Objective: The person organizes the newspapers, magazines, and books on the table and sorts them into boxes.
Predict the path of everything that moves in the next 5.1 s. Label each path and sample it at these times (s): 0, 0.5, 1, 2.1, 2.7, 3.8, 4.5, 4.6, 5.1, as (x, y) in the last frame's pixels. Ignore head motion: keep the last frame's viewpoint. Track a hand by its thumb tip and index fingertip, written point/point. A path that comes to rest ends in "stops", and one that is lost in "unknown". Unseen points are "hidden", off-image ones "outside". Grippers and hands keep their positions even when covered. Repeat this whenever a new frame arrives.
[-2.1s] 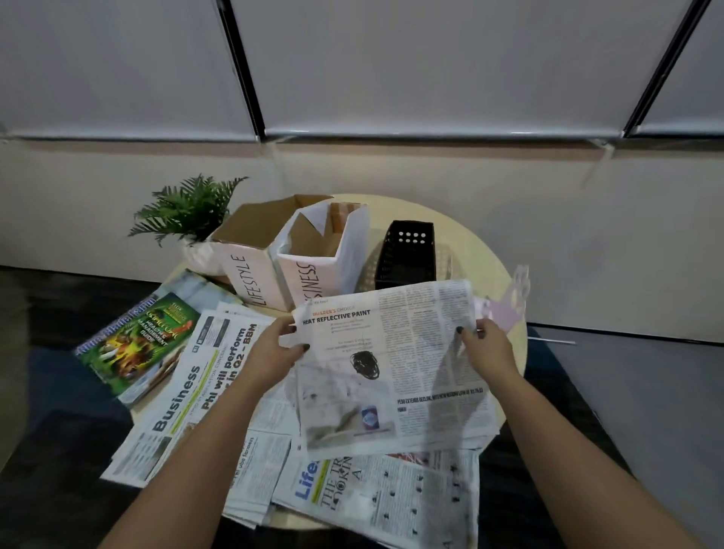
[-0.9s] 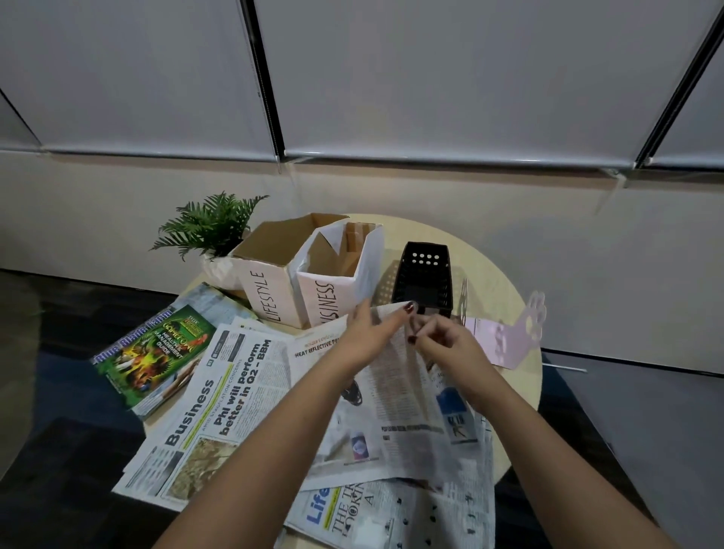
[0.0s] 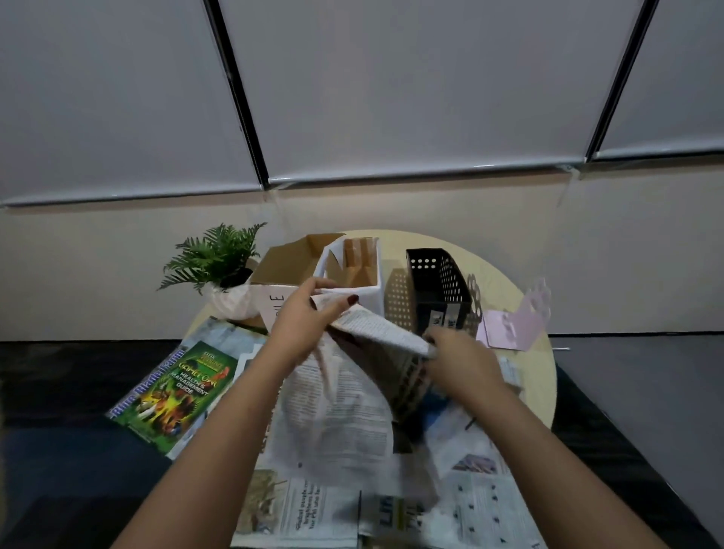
Business newspaper with blue banner: (345, 396) (314, 384) (357, 358) (314, 241) (343, 421) (347, 414) (283, 447) (285, 450) (293, 448)
left hand: (352, 293)/(341, 285) (314, 299)/(322, 302) (292, 298)/(299, 313) (164, 198)/(179, 217) (248, 453)/(233, 443) (287, 416)/(263, 412) (223, 437)/(211, 433) (227, 439)/(216, 437) (249, 443)/(220, 418)
right hand: (429, 353)/(421, 341) (379, 269)/(379, 258) (440, 302)/(482, 309) (447, 215)/(471, 186) (440, 424)/(450, 414) (387, 383)/(375, 373) (337, 438)/(358, 411) (334, 445)/(360, 415) (333, 447)/(358, 417)

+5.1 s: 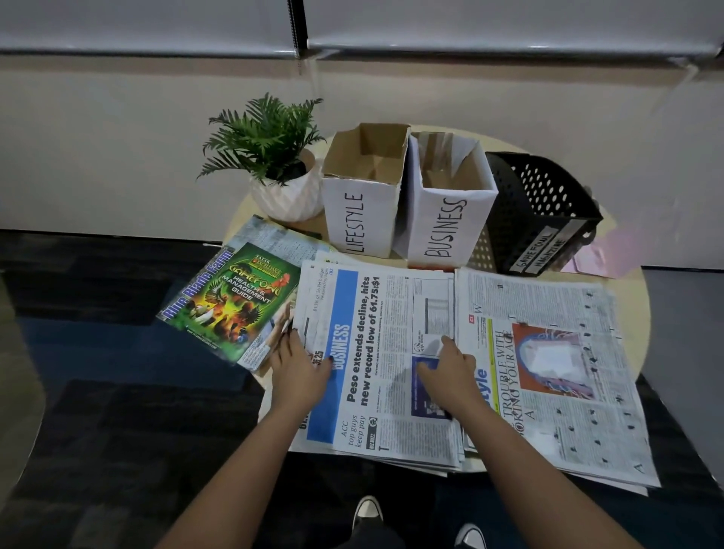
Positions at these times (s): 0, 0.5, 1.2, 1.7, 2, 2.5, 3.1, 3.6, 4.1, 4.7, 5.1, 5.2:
Business newspaper with blue banner: (377, 362) (380, 368) (379, 388) (365, 370) (356, 376) (365, 386) (371, 295) (396, 269) (403, 272) (400, 227) (380, 255) (379, 257)
left hand: (328, 354)/(290, 327) (318, 350)/(288, 331) (326, 357)/(314, 357) (319, 336)/(312, 333) (304, 335)/(290, 329) (314, 338)/(303, 327) (309, 254)/(310, 250) (338, 247)/(323, 225) (338, 215)/(322, 206) (321, 209)/(321, 211) (324, 249)/(321, 243) (325, 253)/(320, 242)
right hand: (423, 364)/(444, 335) (427, 360)/(444, 336) (407, 376)/(435, 342) (413, 368)/(438, 337) (410, 368)/(452, 336) (417, 350)/(436, 346) (442, 275)/(451, 262) (474, 260)/(496, 240) (518, 239)/(496, 225) (506, 228)/(500, 215) (470, 262)/(468, 234) (471, 263)/(470, 235)

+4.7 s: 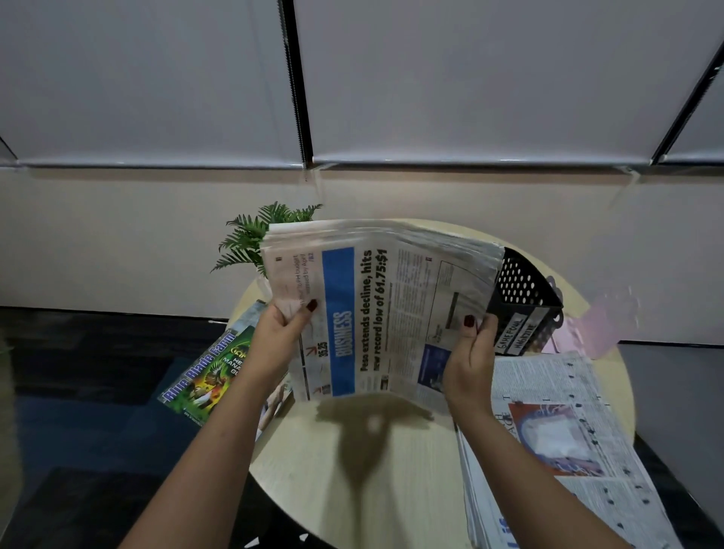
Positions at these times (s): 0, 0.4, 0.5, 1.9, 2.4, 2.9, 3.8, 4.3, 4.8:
Business newspaper with blue banner: (379, 319) (363, 343) (362, 345) (378, 333) (382, 268) (397, 205) (409, 219) (417, 245) (412, 247)
left hand: (312, 304)/(313, 304) (315, 338)/(312, 332) (315, 341)/(311, 331) (325, 289)/(317, 287) (335, 233)/(331, 225) (366, 162)/(367, 152) (390, 184)/(389, 174) (406, 221)/(406, 214) (406, 225)/(394, 206)
right hand: (468, 320)/(465, 308) (441, 350)/(435, 327) (442, 351)/(437, 327) (468, 314)/(458, 313) (468, 279)/(449, 288) (468, 242)/(457, 254) (461, 246)/(449, 244) (460, 246)/(449, 241) (461, 249)/(448, 249)

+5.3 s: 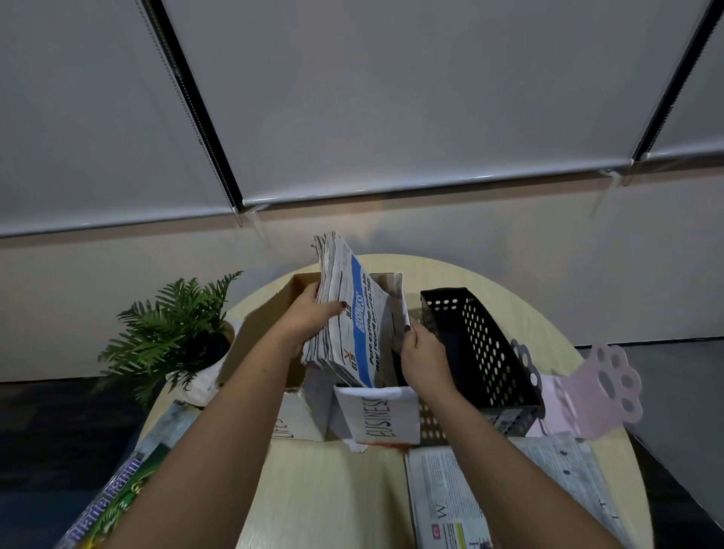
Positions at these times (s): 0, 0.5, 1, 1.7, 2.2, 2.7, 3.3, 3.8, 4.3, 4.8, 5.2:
Business newspaper with blue banner: (356, 320) (354, 317) (346, 309) stops
stack of Lifestyle newspapers: (532, 498) (532, 498) (532, 498) outside outside outside outside (426, 527) (395, 495) (413, 514) (412, 506)
left hand: (344, 305)/(332, 286) (339, 311)/(327, 289) (313, 332)/(335, 336) outside/(418, 543) outside/(414, 548) outside outside (316, 544)/(320, 499) (291, 523)/(303, 507) (317, 503)/(314, 480) (310, 481)/(303, 454)
right hand: (412, 326)/(399, 323) (411, 326)/(396, 333) (430, 380)/(421, 362) outside outside outside outside/(561, 545) (513, 505)/(513, 452) (502, 483)/(492, 460) (525, 499)/(504, 468) (524, 493)/(522, 452)

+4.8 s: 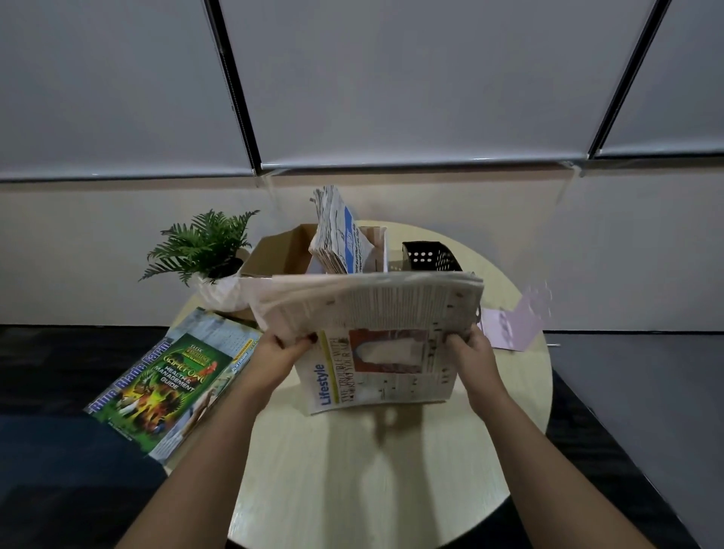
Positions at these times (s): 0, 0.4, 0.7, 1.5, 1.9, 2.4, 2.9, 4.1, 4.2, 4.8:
stack of Lifestyle newspapers: (373, 340) (372, 327) (370, 349) (336, 301) (348, 339) (342, 335) (339, 343) (196, 174) (199, 182) (258, 226)
left hand: (310, 337)/(308, 325) (307, 314)/(303, 301) (306, 337)/(308, 324) (288, 319)/(288, 310) (295, 355)/(293, 341) (292, 345)/(289, 332) (283, 349)/(283, 337) (158, 155)/(152, 152) (169, 160)/(166, 155) (248, 201)/(249, 199)
right hand: (450, 340)/(438, 321) (446, 328)/(447, 299) (442, 352)/(436, 331) (398, 384)/(394, 378) (404, 349)/(409, 338) (390, 352)/(397, 347) (394, 363)/(393, 380) (285, 239)/(298, 222) (279, 248)/(295, 232) (299, 269)/(314, 238)

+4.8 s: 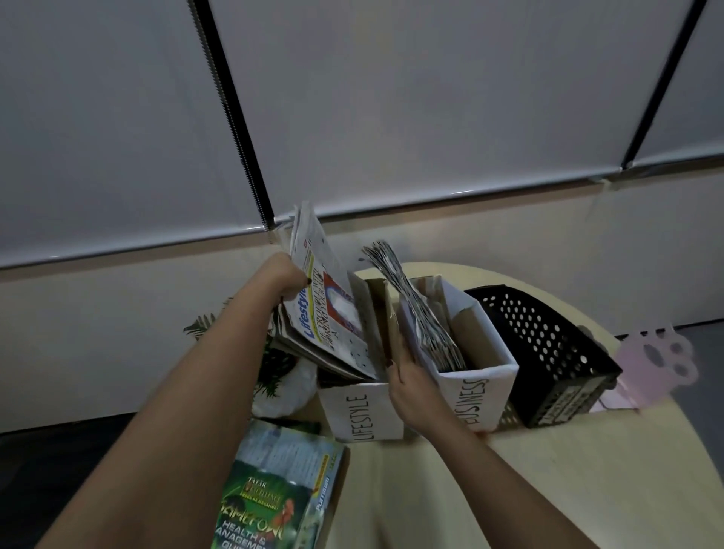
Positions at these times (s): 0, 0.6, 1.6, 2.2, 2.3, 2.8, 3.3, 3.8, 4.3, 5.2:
stack of Lifestyle newspapers: (322, 311) (341, 333) stops
green gamefowl guide book: (255, 512) (255, 512) (255, 512) outside outside outside outside outside outside outside
Blue Blade Farm magazine: (288, 455) (288, 455) (288, 455) (271, 473) (271, 476) (295, 522) outside outside outside outside
dark-covered magazine: hidden hidden hidden (179, 506) (175, 512) outside outside outside outside outside
left hand: (306, 282)/(302, 277) (340, 303)/(336, 293) (241, 497)/(230, 472) (229, 527)/(198, 514) (230, 533)/(196, 525) outside outside outside outside/(323, 538) outside/(493, 504)
right hand: (391, 363)/(401, 318) (395, 361)/(402, 320) (330, 481)/(358, 470) (289, 535)/(305, 521) (292, 537)/(305, 522) outside/(374, 538) outside outside outside/(603, 545) (626, 540)/(630, 540)

